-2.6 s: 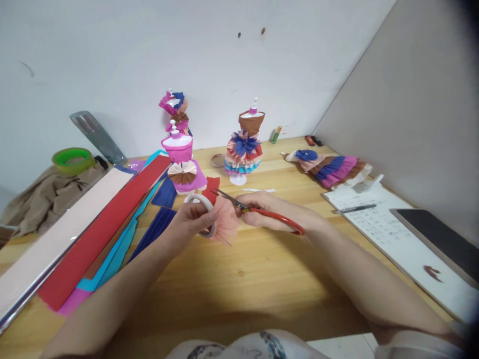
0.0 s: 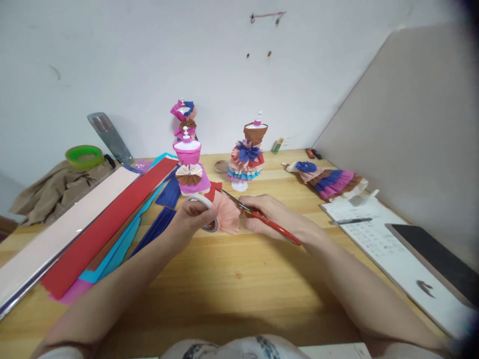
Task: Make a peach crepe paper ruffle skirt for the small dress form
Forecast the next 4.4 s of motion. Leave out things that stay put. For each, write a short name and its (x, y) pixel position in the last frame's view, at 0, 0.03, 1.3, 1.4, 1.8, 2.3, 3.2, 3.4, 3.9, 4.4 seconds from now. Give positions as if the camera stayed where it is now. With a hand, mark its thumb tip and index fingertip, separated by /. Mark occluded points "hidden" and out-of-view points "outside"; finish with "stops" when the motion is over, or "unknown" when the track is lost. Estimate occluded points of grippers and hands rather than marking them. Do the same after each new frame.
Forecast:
peach crepe paper ruffle: (227, 212) (227, 212) (217, 202) (215, 200) (206, 190) (212, 198) (216, 202) stops
white tape roll: (204, 212) (203, 212) (196, 204) (194, 203) (190, 201) (193, 206) (195, 207) stops
left hand: (222, 211)/(214, 225) (222, 211)/(214, 225) (210, 197)/(203, 214) (207, 194)/(202, 211) (192, 183)/(199, 191) (204, 193)/(198, 213) (208, 195)/(202, 216) stops
right hand: (239, 222)/(252, 220) (239, 222)/(252, 220) (240, 214)/(258, 217) (240, 214)/(254, 215) (238, 220)/(246, 215) (234, 222)/(240, 218) (225, 225)/(235, 215) stops

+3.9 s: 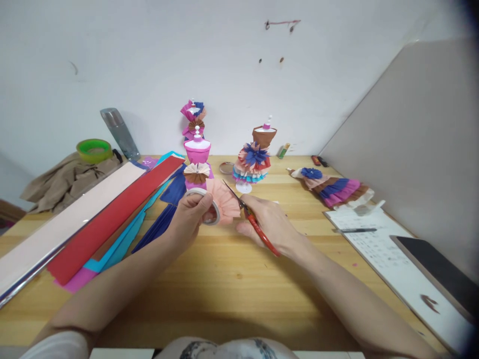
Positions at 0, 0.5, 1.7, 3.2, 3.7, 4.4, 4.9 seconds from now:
red and yellow scissors: (249, 215) (251, 215) (260, 209) (255, 215) (258, 210) (246, 256) (259, 230)
peach crepe paper ruffle: (225, 200) (224, 200) (214, 197) (217, 194) (212, 196) (228, 227) (215, 283)
white tape roll: (204, 205) (204, 205) (199, 205) (201, 204) (194, 203) (206, 216) (219, 251)
left hand: (216, 194)/(211, 213) (216, 193)/(208, 213) (194, 177)/(201, 191) (196, 180)/(197, 203) (185, 178)/(204, 178) (226, 222)/(213, 232) (233, 276)/(212, 275)
right hand: (232, 224)/(244, 217) (231, 222)/(243, 216) (244, 221)/(247, 217) (237, 220)/(244, 220) (241, 215)/(247, 214) (236, 257)/(236, 245) (257, 243)/(247, 225)

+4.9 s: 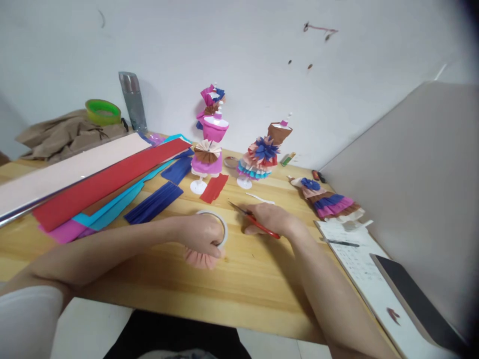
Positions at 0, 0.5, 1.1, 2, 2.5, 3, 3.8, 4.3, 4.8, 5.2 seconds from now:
red and yellow scissors: (253, 219) (254, 211) (258, 228) (254, 223) stops
peach crepe paper ruffle: (202, 258) (218, 235) (200, 244) (193, 234) (190, 238) (186, 231) (187, 225) (181, 227) (202, 185) (187, 200)
white tape roll: (212, 229) (222, 222) (215, 228) (208, 223) (206, 225) (202, 218) (208, 219) (200, 228) (204, 205) (189, 219)
left hand: (222, 253)/(202, 247) (231, 222)/(221, 232) (190, 199)/(184, 210) (190, 198)/(177, 210) (191, 202)/(190, 209) (186, 185)/(194, 206) (201, 218)/(200, 222) (196, 226)/(196, 223) unknown
right hand: (248, 233)/(240, 215) (246, 216)/(253, 208) (248, 215)/(254, 215) (197, 235)/(206, 237) (202, 236)/(208, 243) (199, 233)/(203, 240) (196, 234)/(205, 238) (211, 217)/(210, 211) (213, 211)/(214, 212) (201, 228)/(200, 227)

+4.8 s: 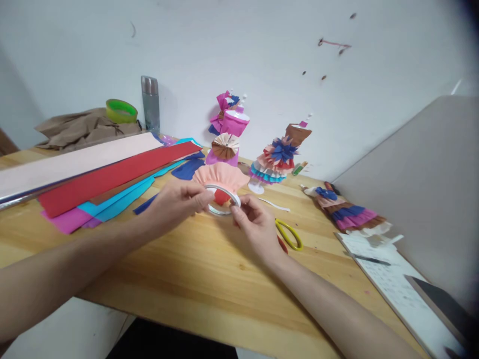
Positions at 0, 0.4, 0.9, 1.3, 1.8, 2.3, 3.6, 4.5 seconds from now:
red and yellow scissors: (284, 230) (284, 230) (284, 230) (284, 230) (284, 230) (269, 225) (268, 228) (259, 241)
peach crepe paper ruffle: (221, 177) (206, 189) (207, 190) (200, 187) (198, 188) (198, 192) (219, 210) (220, 212)
white tape roll: (221, 199) (206, 211) (201, 212) (195, 208) (192, 206) (191, 209) (205, 224) (207, 227)
right hand: (230, 207)/(230, 209) (217, 224)/(215, 223) (232, 211)/(233, 209) (227, 208)/(234, 213) (234, 203)/(238, 209) (260, 223)/(266, 222) (257, 240)/(253, 224) (249, 256)/(249, 246)

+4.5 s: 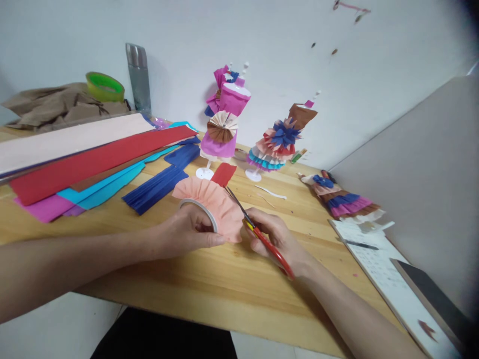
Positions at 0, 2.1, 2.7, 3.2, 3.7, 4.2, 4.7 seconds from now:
red and yellow scissors: (254, 229) (251, 226) (246, 228) (244, 228) (245, 229) (246, 228) (248, 233)
peach crepe paper ruffle: (213, 199) (205, 175) (200, 175) (200, 176) (200, 178) (198, 174) (200, 172)
white tape roll: (199, 215) (198, 201) (195, 201) (195, 204) (195, 204) (195, 200) (195, 197)
left hand: (224, 239)/(197, 240) (214, 189)/(205, 206) (214, 189)/(207, 205) (215, 192)/(209, 208) (214, 192)/(206, 209) stops
right hand: (243, 244)/(244, 234) (247, 236)/(232, 224) (242, 240)/(227, 227) (239, 239)/(226, 227) (237, 234)/(227, 229) (235, 230)/(227, 230) (243, 239)/(232, 236)

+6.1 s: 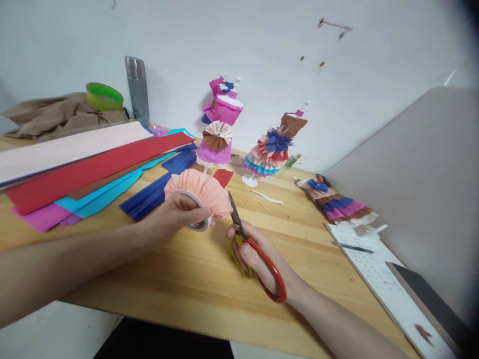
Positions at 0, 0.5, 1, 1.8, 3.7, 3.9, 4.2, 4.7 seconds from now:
red and yellow scissors: (245, 239) (246, 238) (247, 238) (246, 241) (250, 226) (252, 224) (259, 230) (255, 229)
peach crepe paper ruffle: (201, 186) (201, 186) (200, 185) (206, 191) (201, 192) (198, 190) (202, 191) (204, 205)
left hand: (217, 212)/(212, 225) (216, 213)/(211, 225) (214, 211)/(210, 222) (218, 223)/(212, 231) (213, 226)/(205, 236) (212, 222)/(192, 233) (206, 224)/(184, 228) (200, 233)/(181, 237)
right hand: (239, 245)/(228, 242) (238, 243)/(231, 243) (239, 242)/(233, 244) (243, 249)/(230, 244) (234, 226)/(239, 220) (242, 225)/(248, 221) (253, 233)/(258, 224) (256, 234)/(246, 219)

